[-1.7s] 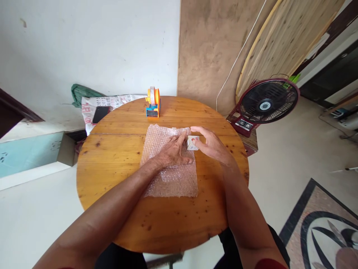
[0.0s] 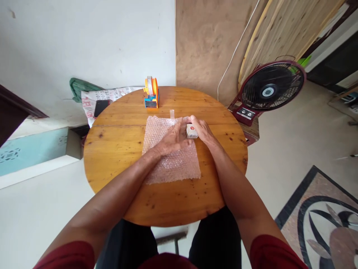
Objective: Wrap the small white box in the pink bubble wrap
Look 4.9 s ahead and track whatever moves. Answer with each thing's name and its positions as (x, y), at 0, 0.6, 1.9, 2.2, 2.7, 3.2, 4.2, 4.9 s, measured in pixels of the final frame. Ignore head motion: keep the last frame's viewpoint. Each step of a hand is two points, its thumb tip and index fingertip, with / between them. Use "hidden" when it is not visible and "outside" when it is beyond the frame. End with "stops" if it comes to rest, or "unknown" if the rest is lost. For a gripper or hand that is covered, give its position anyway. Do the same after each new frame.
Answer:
left hand: (192, 143)/(186, 117) (182, 165)/(182, 145) (179, 172)/(179, 149) unknown
right hand: (192, 117)/(184, 121) (193, 116)/(184, 122) (193, 116)/(185, 123) (195, 115)/(186, 122) (196, 114)/(187, 123) (195, 115)/(187, 124) (191, 136)/(187, 124) (193, 136)/(188, 129)

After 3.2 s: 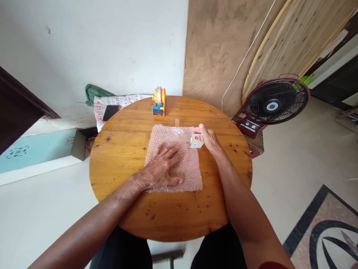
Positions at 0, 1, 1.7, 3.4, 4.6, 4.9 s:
small white box: (196, 140) (196, 141) (196, 140) (164, 162) (176, 157) (175, 158)
left hand: (181, 182)/(183, 156) (180, 187)/(191, 169) (187, 199)/(198, 187) unknown
right hand: (200, 124)/(191, 132) (195, 145)/(192, 133) (197, 145)/(192, 138) (169, 166)/(164, 152) (181, 165)/(176, 154) (181, 165)/(181, 157)

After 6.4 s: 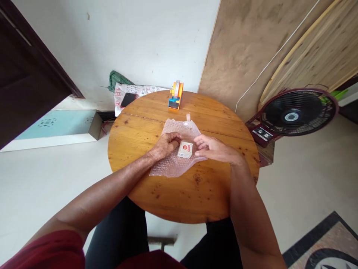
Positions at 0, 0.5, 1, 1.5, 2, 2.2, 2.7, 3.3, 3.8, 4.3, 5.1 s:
pink bubble wrap sheet: (178, 149) (176, 150) (178, 151) (183, 144) (186, 140) (187, 139) (188, 141) (186, 141) (186, 142) (185, 142) (182, 141)
left hand: (176, 145)/(183, 140) (178, 142)/(181, 140) (171, 183)/(177, 158) (180, 154)/(180, 151) (189, 146)/(181, 146) (189, 146)/(180, 146) (187, 145)/(179, 146) (188, 146)/(180, 141) (188, 144)/(187, 146) (189, 147)/(186, 145) (168, 144)/(164, 142)
right hand: (196, 155)/(193, 144) (190, 175)/(187, 169) (196, 169)/(192, 171) (197, 154)/(196, 158) (196, 147)/(192, 148) (196, 148)/(192, 147) (196, 146)/(192, 145) (197, 143)/(198, 148) (199, 142)/(203, 148) (200, 143)/(199, 141) (186, 151)/(185, 151)

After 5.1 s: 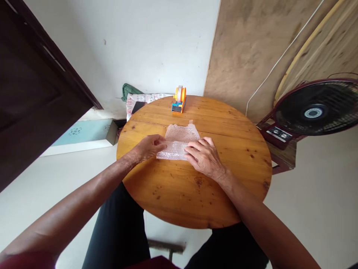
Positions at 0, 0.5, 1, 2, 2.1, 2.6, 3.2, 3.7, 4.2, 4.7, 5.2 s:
pink bubble wrap sheet: (180, 143) (180, 143) (184, 142) (191, 142) (191, 141) (191, 143) (191, 144) (190, 142) (192, 142) (192, 142) (188, 140)
left hand: (168, 147)/(166, 145) (176, 150)/(165, 150) (181, 146)/(176, 148) (188, 152)/(189, 154) (189, 153)/(191, 153) (187, 155)/(192, 152) stops
right hand: (186, 153)/(186, 153) (188, 153)/(184, 152) (189, 153)/(183, 152) (199, 151)/(195, 154) (198, 150)/(194, 153) (200, 144)/(197, 145) (206, 154)/(206, 152) (203, 152)/(199, 147) (201, 152)/(203, 155) (197, 150)/(202, 151) (194, 144)/(196, 142)

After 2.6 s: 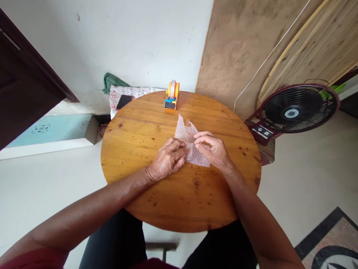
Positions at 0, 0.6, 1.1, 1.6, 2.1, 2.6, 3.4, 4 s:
pink bubble wrap sheet: (189, 143) (189, 144) (187, 142) (189, 142) (188, 142) (185, 140) (183, 139) (183, 138)
left hand: (185, 156)/(190, 153) (186, 157)/(190, 152) (186, 157)/(190, 152) (186, 157)/(190, 152) (186, 157)/(190, 152) (186, 157)/(191, 152) (177, 153)/(183, 147) (189, 153)/(181, 153)
right hand: (198, 144)/(195, 146) (204, 155)/(204, 152) (200, 152)/(196, 147) (198, 152)/(200, 155) (194, 149)/(199, 151) (191, 144)/(193, 142) (194, 152)/(187, 136) (194, 153)/(185, 136)

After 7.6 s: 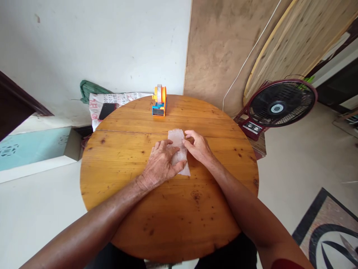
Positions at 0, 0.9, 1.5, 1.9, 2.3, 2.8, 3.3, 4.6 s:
pink bubble wrap sheet: (178, 152) (178, 151) (178, 151) (178, 151) (178, 151) (179, 150) (177, 150) (177, 164)
left hand: (183, 161)/(180, 150) (183, 161)/(177, 155) (183, 161)/(182, 148) (184, 161)/(182, 156) (184, 161)/(181, 157) (183, 161)/(181, 156) (182, 158)/(170, 145) unknown
right hand: (184, 141)/(184, 133) (179, 137)/(181, 141) (175, 140)/(180, 142) (174, 140)/(177, 142) (175, 139)/(179, 142) (176, 139)/(176, 134) (175, 138)/(174, 133) (180, 163)/(175, 159)

